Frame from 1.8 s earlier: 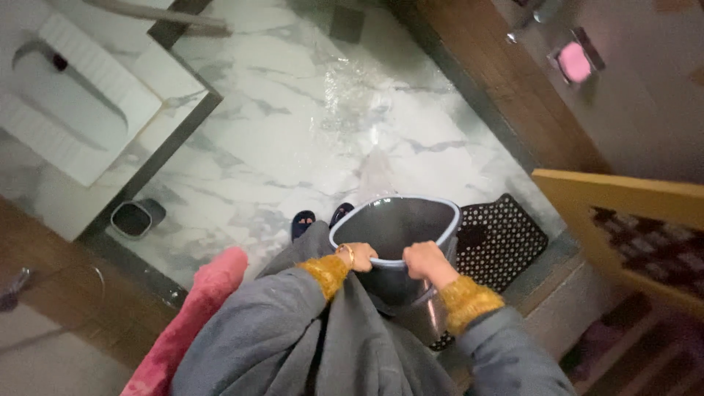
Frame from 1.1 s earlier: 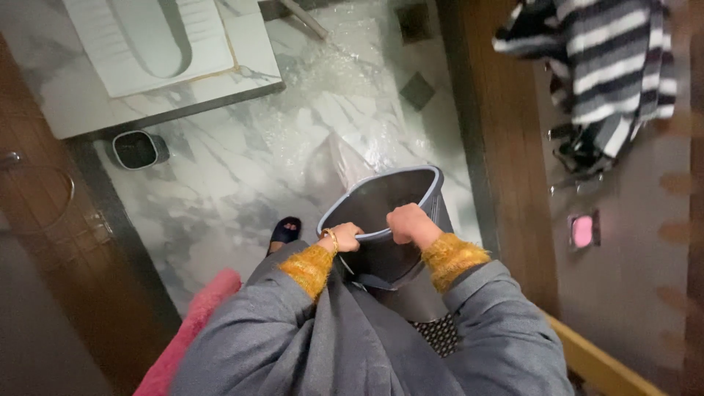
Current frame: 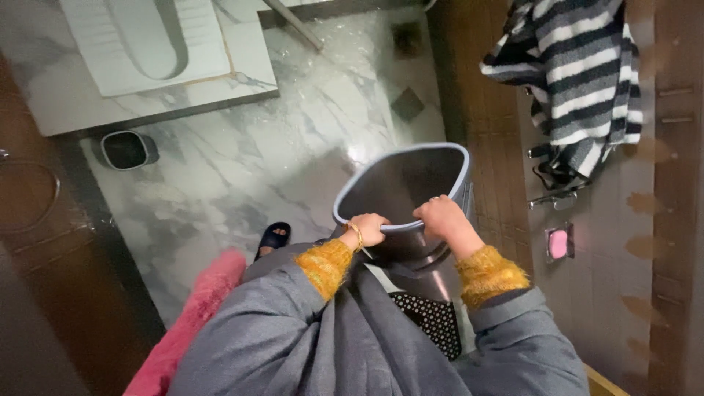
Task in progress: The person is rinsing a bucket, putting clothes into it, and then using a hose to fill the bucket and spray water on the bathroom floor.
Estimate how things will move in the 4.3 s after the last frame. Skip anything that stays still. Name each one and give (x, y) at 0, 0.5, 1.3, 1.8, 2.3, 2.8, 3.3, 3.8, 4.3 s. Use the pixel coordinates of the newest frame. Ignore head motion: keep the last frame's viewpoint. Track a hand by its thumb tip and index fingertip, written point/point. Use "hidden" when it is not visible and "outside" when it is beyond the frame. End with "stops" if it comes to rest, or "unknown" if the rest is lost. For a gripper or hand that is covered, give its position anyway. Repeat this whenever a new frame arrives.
grey bucket with pale blue rim: (405, 204) (328, 145) (214, 231) (218, 210) (273, 182) (316, 108) outside outside outside
left hand: (384, 236)/(390, 229) (322, 218)/(324, 215) (251, 267)/(257, 269) (227, 264)/(208, 257) (270, 227)/(259, 228) (291, 170)/(273, 163) (310, 77)/(280, 78) outside outside
right hand: (430, 230)/(422, 223) (365, 215)/(368, 216) (277, 248)/(279, 249) (274, 251)/(276, 251) (312, 250)/(307, 249) (332, 217)/(326, 191) (434, 54)/(429, 30) outside outside

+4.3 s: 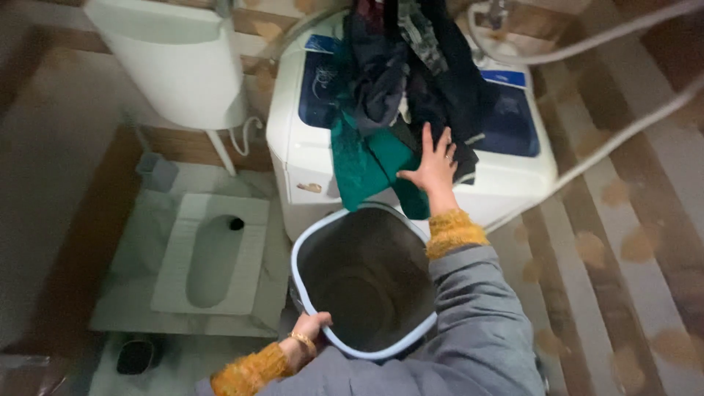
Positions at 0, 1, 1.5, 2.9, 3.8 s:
grey bucket with pale blue rim: (366, 280) (369, 287) (376, 275) outside outside
pile of dark and green clothes: (401, 93) (392, 174) (381, 275) outside outside
left hand: (330, 322)/(324, 314) (340, 321)/(327, 307) (343, 324)/(330, 313) outside outside
right hand: (398, 176)/(428, 124) (396, 269)/(409, 249) (389, 327)/(388, 326) (275, 324)/(250, 318) outside

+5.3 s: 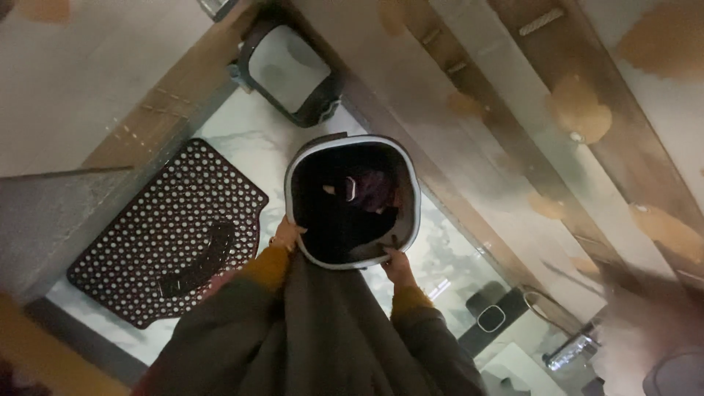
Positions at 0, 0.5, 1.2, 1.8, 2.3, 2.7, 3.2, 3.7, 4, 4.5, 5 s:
pile of dark and green clothes: (348, 201) (348, 201) (367, 247) (367, 247) (367, 247) hidden hidden hidden hidden hidden hidden
left hand: (309, 224)/(290, 229) (309, 216)/(284, 190) (397, 282)/(403, 260) (431, 318)/(440, 296) outside/(428, 379) outside outside outside outside outside outside
right hand: (381, 260)/(383, 256) (397, 251)/(408, 245) (407, 300)/(405, 277) (447, 340)/(451, 319) outside outside outside outside outside outside outside

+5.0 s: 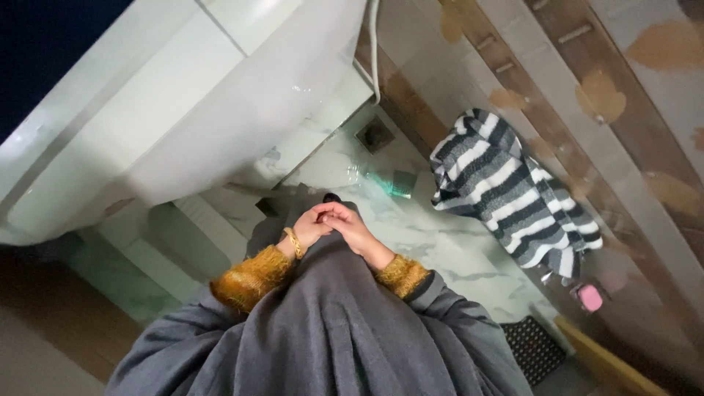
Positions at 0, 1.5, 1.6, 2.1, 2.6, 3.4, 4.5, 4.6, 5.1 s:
left hand: (335, 225)/(336, 209) (340, 238)/(342, 220) (341, 238)/(343, 220) (343, 242)/(345, 223) (345, 240)/(347, 223) (347, 239)/(351, 225) (346, 242)/(350, 230) stops
right hand: (322, 217)/(316, 207) (338, 224)/(334, 215) (337, 224)/(333, 215) (339, 224)/(334, 214) (347, 230)/(343, 218) (353, 235)/(349, 224) stops

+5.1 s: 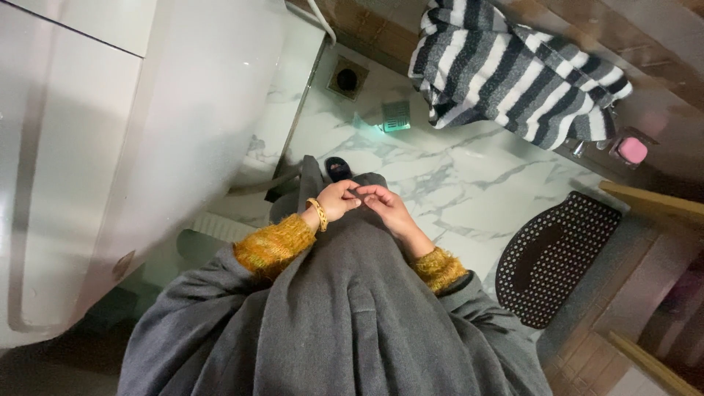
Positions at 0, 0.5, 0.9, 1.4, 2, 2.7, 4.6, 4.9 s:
left hand: (360, 202)/(361, 191) (357, 202)/(357, 188) (356, 202)/(356, 189) (355, 202)/(356, 189) (350, 206)/(353, 195) (352, 217)/(347, 213) (284, 179)/(283, 176) (279, 180)/(278, 178)
right hand: (365, 198)/(357, 188) (360, 198)/(352, 188) (360, 197)/(352, 187) (360, 196)/(352, 187) (356, 201)/(349, 192) (348, 202)/(341, 195) (350, 93)/(353, 90) (350, 94)/(355, 91)

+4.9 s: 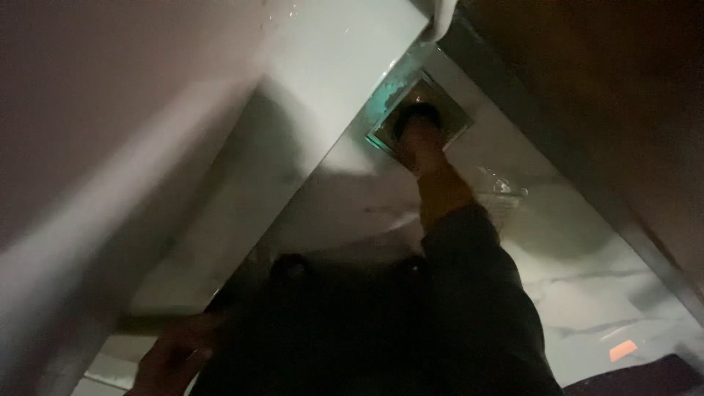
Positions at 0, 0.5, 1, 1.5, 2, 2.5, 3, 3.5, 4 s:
small pink striped sock: hidden (463, 219) outside outside outside outside outside outside outside
left hand: (208, 351)/(208, 338) (303, 376)/(307, 340) outside outside outside outside outside outside outside
right hand: (403, 140)/(414, 134) (489, 229)/(491, 211) outside outside outside outside outside outside outside

